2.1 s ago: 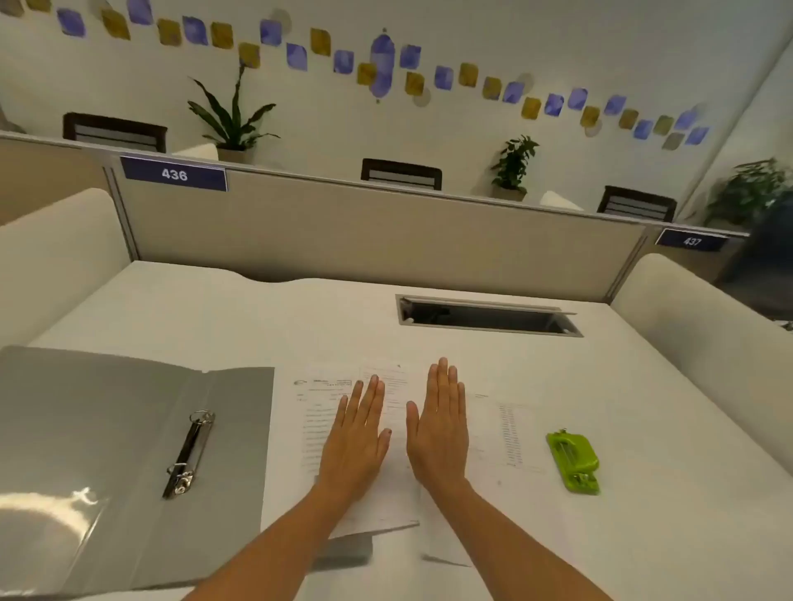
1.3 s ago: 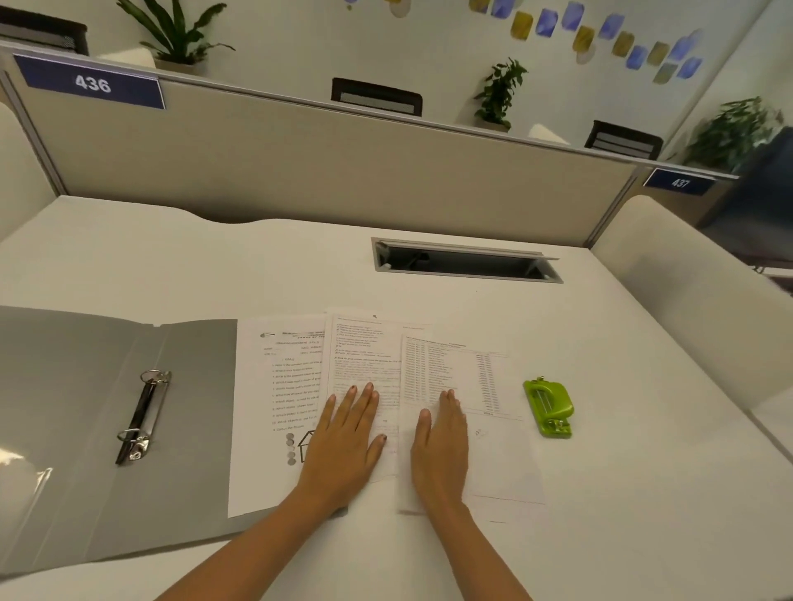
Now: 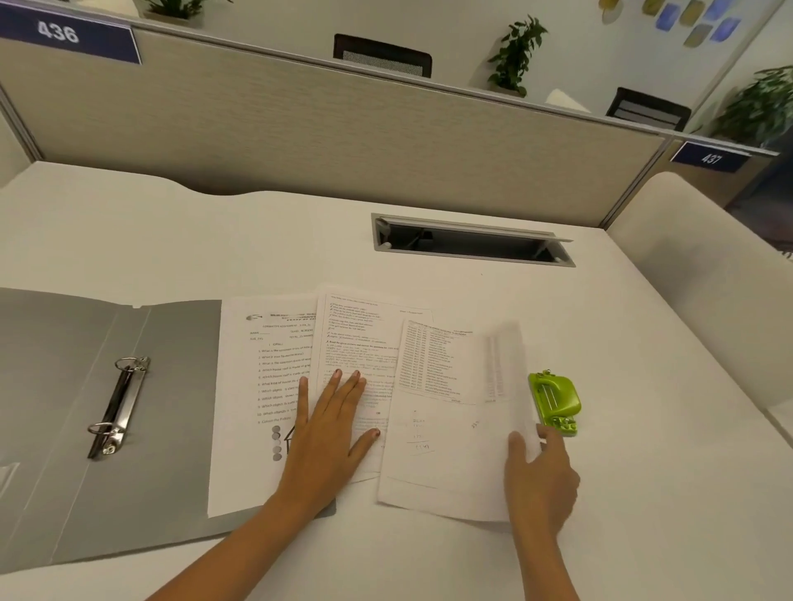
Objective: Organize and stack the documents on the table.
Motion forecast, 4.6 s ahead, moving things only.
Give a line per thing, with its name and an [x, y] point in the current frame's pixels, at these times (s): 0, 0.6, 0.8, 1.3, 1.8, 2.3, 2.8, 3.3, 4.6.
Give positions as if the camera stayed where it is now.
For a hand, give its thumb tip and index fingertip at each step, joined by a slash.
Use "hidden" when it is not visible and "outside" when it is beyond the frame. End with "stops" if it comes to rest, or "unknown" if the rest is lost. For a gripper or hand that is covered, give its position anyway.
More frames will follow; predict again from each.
stack of printed documents: [456, 419] [400, 332] [381, 375] [375, 385] [409, 263] [387, 320] [309, 398] [305, 398] [357, 313]
left hand: [374, 427]/[359, 385] [304, 337]/[324, 340] [305, 349]/[316, 355] [328, 379]/[303, 358] [309, 301]/[304, 285] [303, 323]/[307, 322] [236, 351]/[238, 355] [241, 360]/[237, 359] [262, 328]/[270, 321]
right hand: [523, 432]/[536, 430] [465, 368]/[458, 368] [451, 385]/[446, 389] [439, 394]/[449, 381] [453, 341]/[482, 325] [454, 354]/[456, 346] [363, 366]/[369, 358] [368, 377]/[372, 359] [434, 355]/[428, 340]

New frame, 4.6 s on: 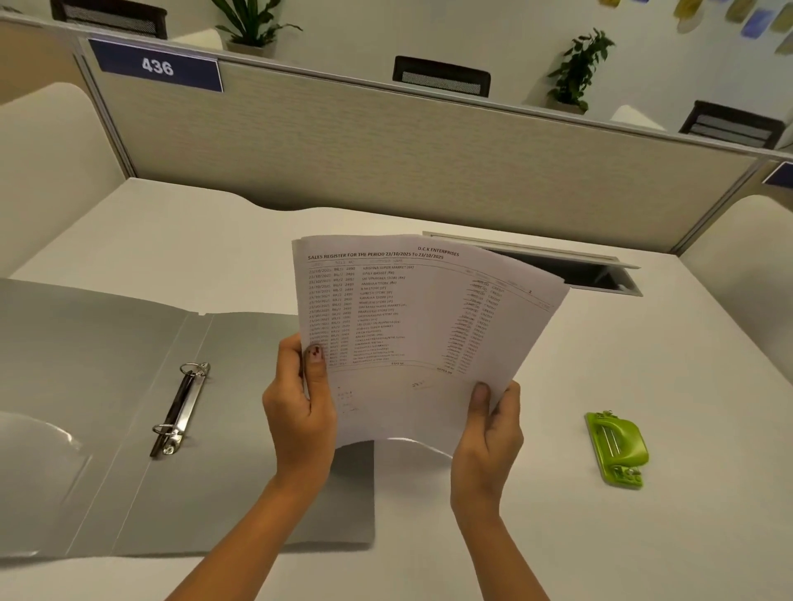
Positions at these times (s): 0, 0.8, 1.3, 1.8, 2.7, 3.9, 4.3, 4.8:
stack of printed documents: [409, 341] [370, 320] [404, 319] [424, 344] [450, 363] [419, 326] [425, 305] [454, 314]
left hand: [316, 349]/[324, 343] [296, 330]/[306, 323] [316, 349]/[307, 329] [318, 334]/[307, 320] [353, 338]/[348, 329] [331, 296]/[334, 276] [360, 259]/[349, 204] [366, 323]/[379, 302]
right hand: [486, 389]/[480, 372] [459, 394]/[468, 375] [486, 365]/[489, 351] [525, 361]/[521, 363] [537, 398]/[546, 387] [499, 358]/[522, 333] [509, 341]/[497, 321] [532, 363]/[521, 353]

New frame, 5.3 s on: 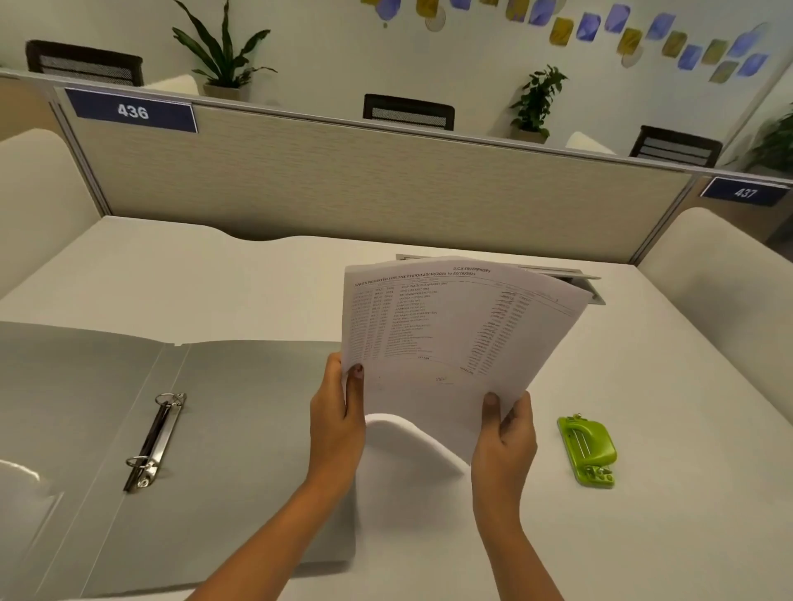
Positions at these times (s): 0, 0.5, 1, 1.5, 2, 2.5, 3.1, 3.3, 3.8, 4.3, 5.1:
stack of printed documents: [444, 349] [462, 349] [472, 352] [480, 359] [475, 356] [419, 348] [436, 356] [450, 353] [463, 385] [461, 387] [424, 361]
left hand: [361, 366]/[366, 350] [375, 370]/[386, 354] [386, 356]/[395, 342] [394, 356]/[401, 343] [395, 373]/[396, 356] [355, 355]/[366, 345] [359, 367]/[363, 353] [323, 336]/[329, 324] [360, 354]/[368, 345] [363, 368]/[364, 357] [331, 359]/[326, 343]
right hand: [494, 395]/[498, 376] [519, 400]/[524, 393] [533, 394]/[538, 390] [537, 407]/[535, 397] [521, 421]/[518, 410] [507, 417]/[506, 408] [510, 415]/[516, 399] [541, 406]/[539, 389] [544, 422]/[555, 407] [536, 428]/[546, 411] [508, 437]/[513, 428]

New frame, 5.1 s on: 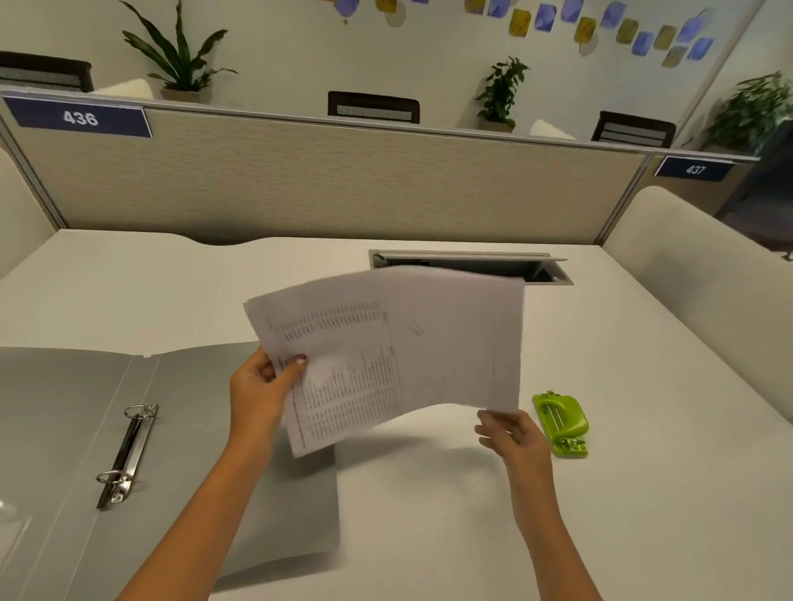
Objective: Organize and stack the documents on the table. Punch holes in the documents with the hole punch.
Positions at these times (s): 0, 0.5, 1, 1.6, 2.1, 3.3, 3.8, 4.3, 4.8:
stack of printed documents: [396, 351] [383, 337] [415, 352] [419, 405] [453, 409] [495, 438] [507, 442] [506, 439] [504, 433]
green hole punch: [561, 424] [561, 424] [561, 424] [561, 424] [556, 401] [563, 406] stops
left hand: [302, 356]/[297, 340] [314, 384]/[306, 369] [316, 372]/[315, 358] [383, 362]/[388, 361] [411, 380]/[411, 378] [446, 409]/[440, 402] [459, 413]/[456, 405] [459, 408]/[455, 401] [457, 402]/[452, 395]
right hand: [484, 418]/[488, 409] [423, 400]/[422, 379] [458, 398]/[454, 384] [478, 422]/[467, 405] [553, 415]/[544, 400] [569, 404]/[571, 388] [570, 398]/[571, 386] [562, 401]/[568, 398] [562, 402]/[567, 401]

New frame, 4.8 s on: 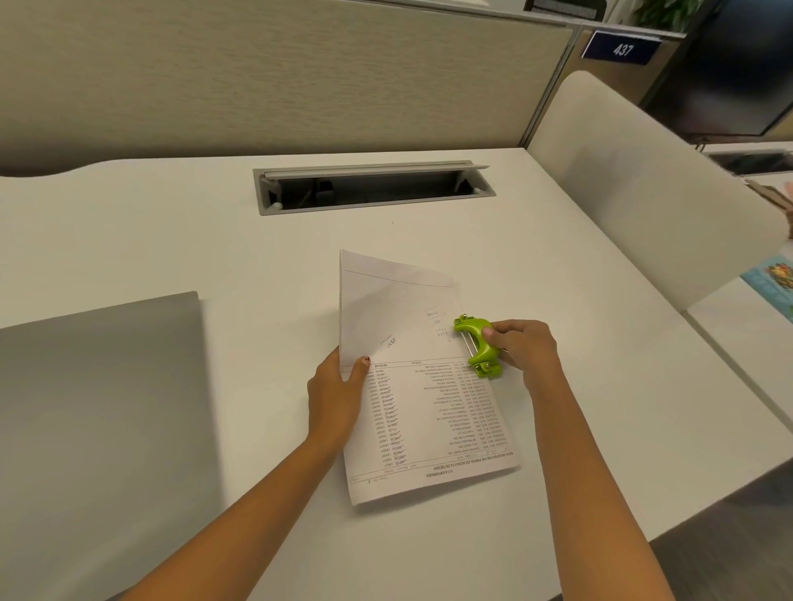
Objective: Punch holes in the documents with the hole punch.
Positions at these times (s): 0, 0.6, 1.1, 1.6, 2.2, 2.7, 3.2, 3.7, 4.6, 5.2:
stack of printed documents: [416, 377] [417, 377] [416, 380] [416, 379] [413, 377] [417, 381] [396, 389] [333, 378] [297, 318] [295, 313]
left hand: [363, 351]/[359, 342] [362, 352]/[359, 343] [364, 354]/[357, 344] [364, 355]/[359, 345] [364, 354]/[357, 345] [361, 355]/[356, 345] [341, 361]/[339, 355] [268, 353]/[271, 340] [303, 285]/[284, 235] [224, 301]/[244, 297]
right hand: [479, 331]/[485, 329] [480, 333]/[484, 330] [483, 335]/[490, 339] [479, 334]/[492, 340] [485, 340]/[495, 336] [487, 343]/[493, 336] [480, 331]/[497, 331] [416, 331]/[416, 335] [324, 308]/[312, 247] [368, 330]/[407, 293]

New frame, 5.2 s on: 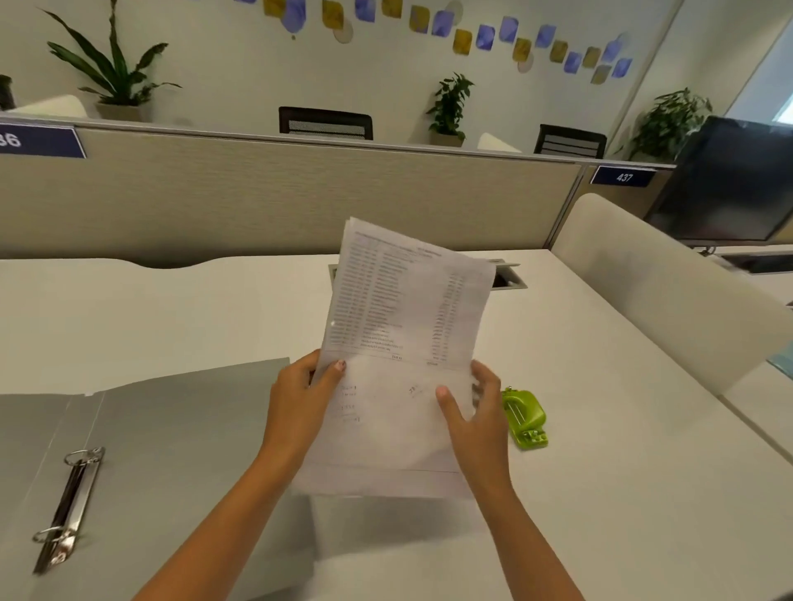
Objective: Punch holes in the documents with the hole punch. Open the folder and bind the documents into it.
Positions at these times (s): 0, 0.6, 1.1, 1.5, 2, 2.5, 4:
stack of printed documents: [396, 366] [418, 433] stops
gray ring binder: [105, 493] [105, 493] [105, 493] [105, 493] [9, 526] [59, 505] [63, 507]
left hand: [340, 357]/[355, 354] [322, 419]/[328, 406] [241, 441]/[258, 425] [122, 474]/[134, 461] [34, 534]/[59, 515] [103, 524]/[127, 502] [116, 514]/[126, 504]
right hand: [440, 387]/[470, 359] [474, 423]/[482, 405] [481, 432]/[484, 404] [330, 438]/[319, 412] [185, 511]/[201, 455] [250, 496]/[259, 443] [152, 500]/[144, 521]

